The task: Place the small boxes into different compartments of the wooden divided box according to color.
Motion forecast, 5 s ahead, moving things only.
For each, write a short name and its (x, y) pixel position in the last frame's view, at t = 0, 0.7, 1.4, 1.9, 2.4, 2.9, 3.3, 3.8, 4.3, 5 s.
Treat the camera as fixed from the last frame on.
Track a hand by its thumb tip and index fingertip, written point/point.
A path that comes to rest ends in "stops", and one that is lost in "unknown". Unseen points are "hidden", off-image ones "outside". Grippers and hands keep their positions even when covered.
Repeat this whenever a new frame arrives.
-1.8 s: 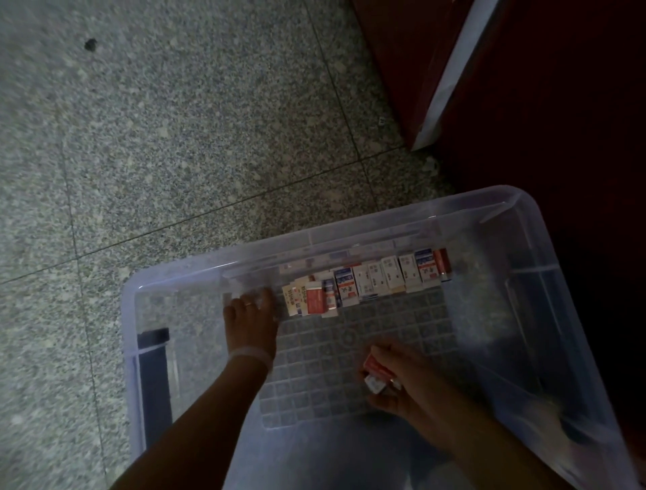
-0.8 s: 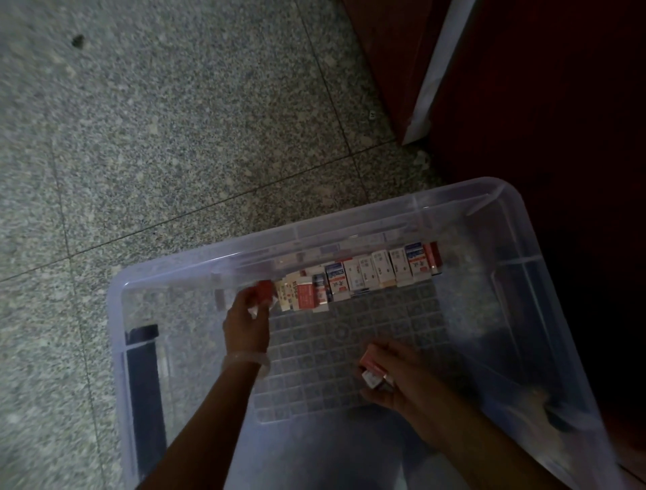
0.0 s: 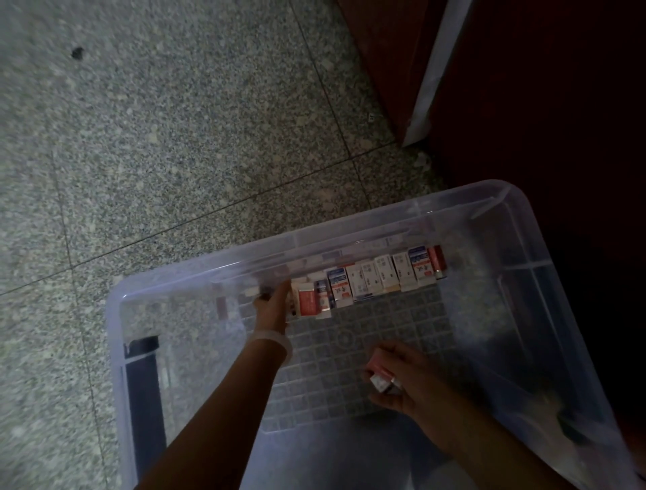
small red eraser box: (380, 366) (379, 365) (380, 360) (547, 321) hidden hidden hidden hidden hidden hidden
small white eraser box: (380, 382) (380, 382) (382, 378) outside hidden hidden hidden hidden hidden hidden
bunch of tan and white eraser boxes: (275, 296) (297, 295) (270, 321) hidden hidden hidden hidden hidden hidden hidden
left hand: (290, 280)/(290, 284) (320, 283)/(320, 284) (271, 298)/(280, 295) unknown
right hand: (371, 352)/(368, 348) (370, 353)/(366, 347) (373, 347)/(368, 345) (562, 237)/(457, 324) unknown

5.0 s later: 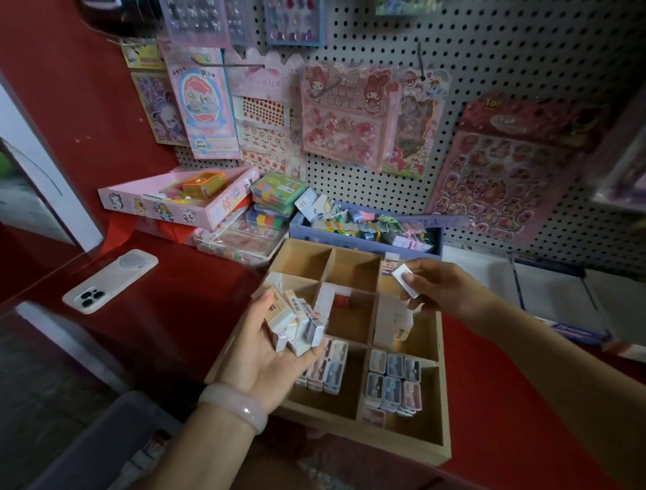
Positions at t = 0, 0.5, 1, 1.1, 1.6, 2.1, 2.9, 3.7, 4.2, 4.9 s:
small white eraser box: (407, 280) (305, 279) hidden hidden hidden hidden hidden hidden hidden hidden
bunch of tan and white eraser boxes: (293, 320) (218, 310) (190, 311) (190, 312) (230, 308) (294, 291) (307, 284) (351, 301) (356, 309) (357, 331)
blue and white eraser box: hidden hidden hidden hidden (262, 305) (370, 262) (390, 261) (391, 269) stops
tan eraser box: hidden hidden hidden hidden hidden hidden (318, 271) (424, 317) (404, 321) hidden
tan eraser box: hidden hidden hidden hidden hidden hidden hidden (359, 290) (366, 299) (419, 327)
tan eraser box: hidden hidden hidden hidden hidden (282, 287) (295, 284) (342, 300) (345, 311) (357, 324)
left hand: (277, 286)/(305, 286) (200, 273)/(214, 289) (169, 284)/(186, 292) (171, 285)/(188, 292) (221, 277)/(254, 276) (288, 278)/(310, 267) (303, 269)/(312, 264) (350, 274)/(369, 279) (359, 278)/(373, 283) (368, 301)/(382, 304)
right hand: (402, 274)/(395, 275) (306, 274)/(311, 267) (298, 275)/(293, 259) (293, 275)/(292, 265) (248, 312)/(237, 289) (366, 255)/(373, 243) (380, 256)/(392, 246) (427, 306)/(428, 306) (399, 323)/(401, 313) (421, 308)/(419, 304)

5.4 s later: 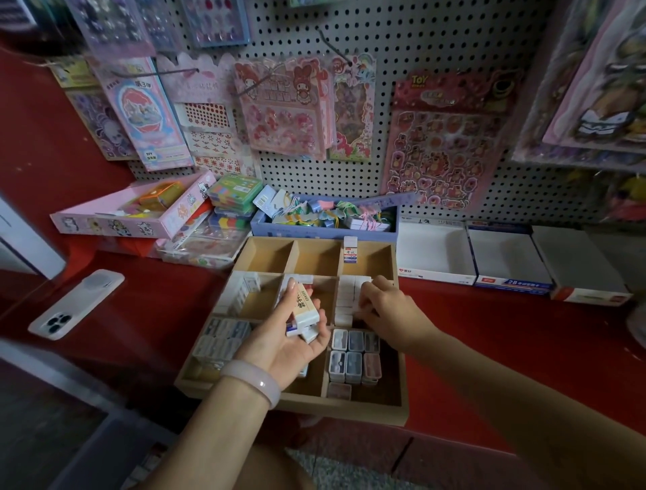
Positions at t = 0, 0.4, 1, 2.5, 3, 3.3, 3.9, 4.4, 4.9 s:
bunch of tan and white eraser boxes: (303, 312) (308, 331) (302, 318) (244, 322) hidden hidden hidden hidden hidden
tan eraser box: (304, 305) (314, 309) (366, 315) hidden hidden hidden hidden hidden hidden
red and white eraser box: hidden hidden (304, 308) (303, 291) stops
blue and white eraser box: hidden hidden (298, 330) (247, 320) (298, 287) (350, 249) (348, 256) (343, 262) (343, 262)
small white eraser box: hidden hidden hidden hidden (272, 325) (270, 311) (255, 304) (238, 302) (249, 285)
left hand: (298, 280)/(321, 289) (296, 281)/(326, 287) (298, 287)/(320, 298) (243, 300)/(256, 303) (262, 291)/(283, 304) (273, 301)/(286, 290) (257, 299)/(262, 292) (224, 303)/(240, 299) (173, 315)/(190, 306)
right hand: (354, 305)/(359, 296) (317, 323)/(300, 285) (366, 305)/(361, 300) (310, 282)/(304, 263) (298, 275)/(301, 281) (356, 238)/(360, 242) (350, 239)/(350, 224) (238, 309)/(238, 299) (250, 277)/(249, 267)

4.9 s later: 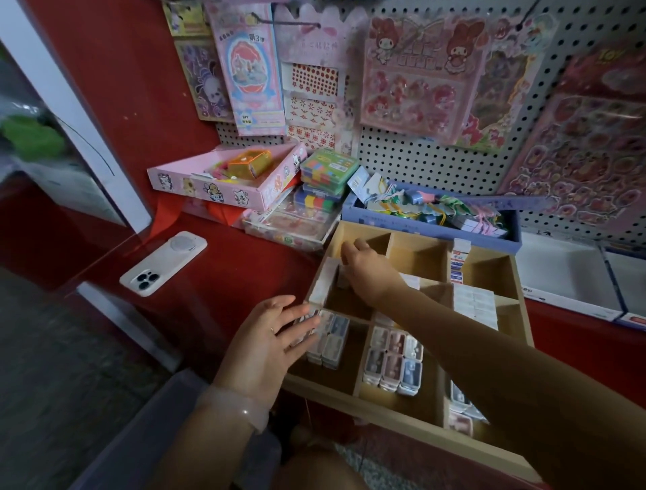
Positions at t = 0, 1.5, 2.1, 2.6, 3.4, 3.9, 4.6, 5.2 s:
left hand: (282, 300)/(299, 294) (365, 291)/(386, 288) (369, 292)/(390, 288) (354, 287)/(377, 282) (53, 446)/(70, 433) outside outside (152, 489)/outside
right hand: (347, 267)/(345, 255) (463, 264)/(455, 265) (467, 245)/(466, 258) (474, 242)/(480, 250) (131, 415)/(133, 404) (184, 467)/(181, 460) (194, 469)/(186, 464) (193, 469)/(188, 466)

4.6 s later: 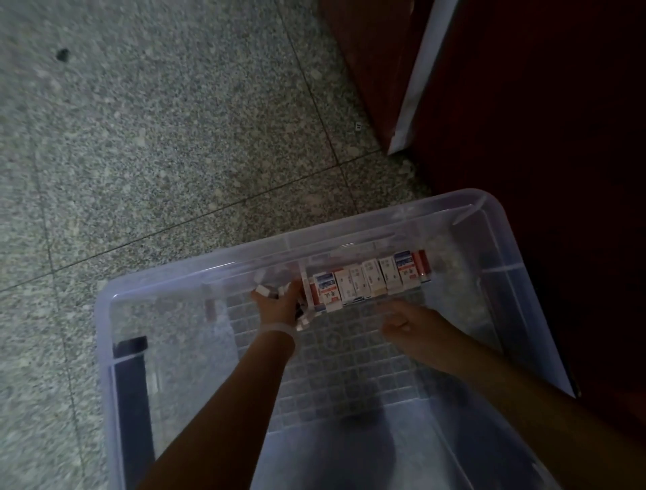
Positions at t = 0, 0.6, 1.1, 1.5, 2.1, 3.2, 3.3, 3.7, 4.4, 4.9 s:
bunch of mixed eraser boxes: (283, 297) (296, 298) (274, 316) hidden hidden hidden hidden hidden hidden hidden
left hand: (299, 285)/(272, 284) (312, 283)/(310, 287) (283, 302)/(281, 290) unknown

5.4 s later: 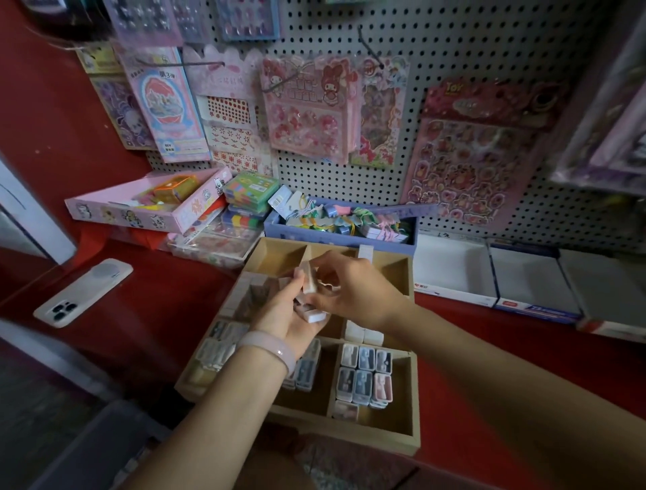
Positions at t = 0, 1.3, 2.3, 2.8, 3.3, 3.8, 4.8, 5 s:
bunch of mixed eraser boxes: (308, 306) (311, 302) (314, 305) (293, 314) (254, 324) (243, 324) stops
tan eraser box: (308, 280) hidden (395, 307) stops
small red eraser box: hidden (303, 290) (317, 292) (301, 302) (314, 284) (312, 300) hidden hidden
small red eraser box: hidden (325, 301) (295, 298) (279, 296) (251, 305) (244, 304) (310, 303) (310, 303)
left hand: (306, 268)/(319, 266) (306, 277)/(313, 276) (310, 273)/(322, 278) (297, 297)/(302, 278) (257, 300)/(264, 287) (249, 299)/(258, 294) (241, 307)/(248, 288) (241, 305)/(252, 286)
right hand: (303, 295)/(307, 267) (368, 270)/(375, 270) (394, 293)/(402, 291) (363, 282)/(365, 275) (314, 269)/(321, 269) (311, 297)/(317, 286) (315, 304)/(316, 282) (310, 304)/(315, 285)

